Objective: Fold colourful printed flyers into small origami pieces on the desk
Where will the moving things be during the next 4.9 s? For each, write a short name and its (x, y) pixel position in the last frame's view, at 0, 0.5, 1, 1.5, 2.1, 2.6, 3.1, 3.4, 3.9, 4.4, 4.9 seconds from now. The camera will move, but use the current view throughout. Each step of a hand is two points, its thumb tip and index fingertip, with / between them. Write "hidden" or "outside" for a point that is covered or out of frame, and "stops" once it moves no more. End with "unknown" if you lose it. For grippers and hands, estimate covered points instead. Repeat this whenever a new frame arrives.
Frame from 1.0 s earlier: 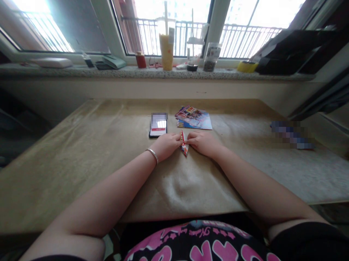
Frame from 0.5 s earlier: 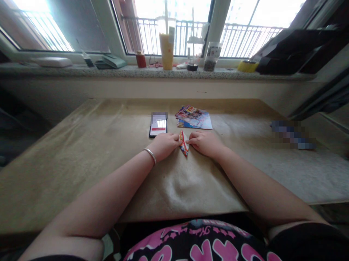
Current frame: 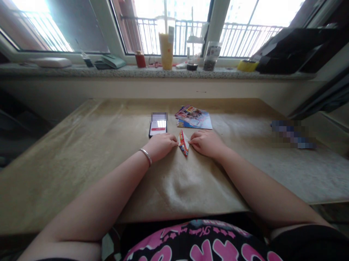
left hand: (173, 145)/(178, 146) (179, 148)/(182, 149) (179, 150)/(186, 146) (179, 148)/(182, 148) (179, 151)/(186, 145) (179, 149)/(188, 147) (176, 149)/(186, 150) (177, 149)/(181, 148) (182, 146)/(179, 146) stops
right hand: (192, 144)/(189, 145) (188, 145)/(188, 142) (189, 145)/(184, 141) (191, 144)/(188, 145) (194, 143)/(192, 145) (192, 145)/(188, 148) (189, 145)/(184, 144) (189, 146)/(186, 145) (186, 147)/(185, 146) stops

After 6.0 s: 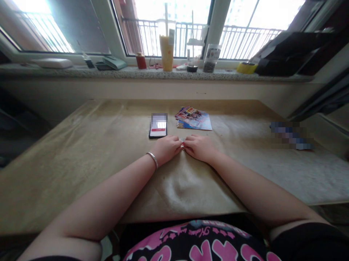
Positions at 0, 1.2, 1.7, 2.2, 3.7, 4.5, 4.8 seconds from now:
left hand: (182, 147)/(178, 148) (179, 148)/(181, 148) (179, 149)/(183, 148) (180, 149)/(182, 148) (178, 148)/(181, 149) (175, 148)/(179, 150) (173, 149)/(176, 150)
right hand: (185, 147)/(185, 148) (186, 145)/(186, 145) (187, 145)/(188, 148) (186, 146)/(188, 147) (189, 146)/(187, 148) (192, 146)/(188, 149) (194, 146)/(190, 149)

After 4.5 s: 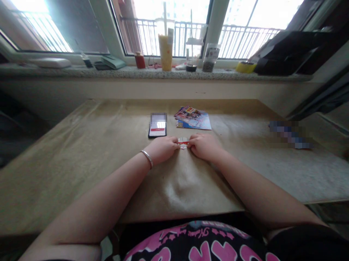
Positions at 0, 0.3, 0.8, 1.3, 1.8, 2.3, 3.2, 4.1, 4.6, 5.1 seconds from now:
left hand: (174, 148)/(178, 150) (173, 148)/(175, 150) (173, 148)/(174, 150) (175, 149)/(181, 149) (174, 149)/(174, 151) (176, 150)/(181, 148) (179, 149)/(183, 147) (183, 153)/(183, 146) (182, 150)/(185, 145) (180, 148)/(180, 148)

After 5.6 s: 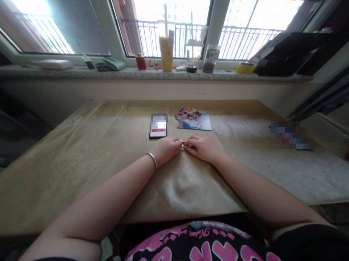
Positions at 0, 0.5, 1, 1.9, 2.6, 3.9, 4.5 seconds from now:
left hand: (181, 146)/(179, 148) (179, 149)/(178, 150) (180, 151)/(179, 152) (180, 151)/(186, 149) stops

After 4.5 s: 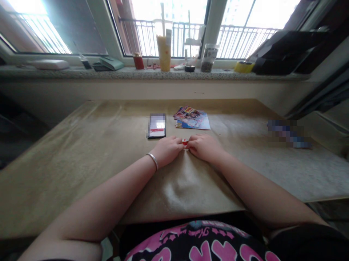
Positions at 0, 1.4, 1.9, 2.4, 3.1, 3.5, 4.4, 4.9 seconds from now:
left hand: (180, 149)/(182, 149) (174, 149)/(178, 152) (175, 150)/(178, 151) (175, 150)/(178, 151) (178, 150)/(183, 146) (180, 148)/(183, 141) (179, 148)/(182, 149) (181, 150)/(180, 151)
right hand: (190, 147)/(187, 149) (194, 146)/(192, 148) (196, 147)/(195, 149) (192, 142)/(190, 138) (188, 146)/(187, 141) (188, 147)/(189, 144) (187, 147)/(187, 147) (187, 150)/(186, 150)

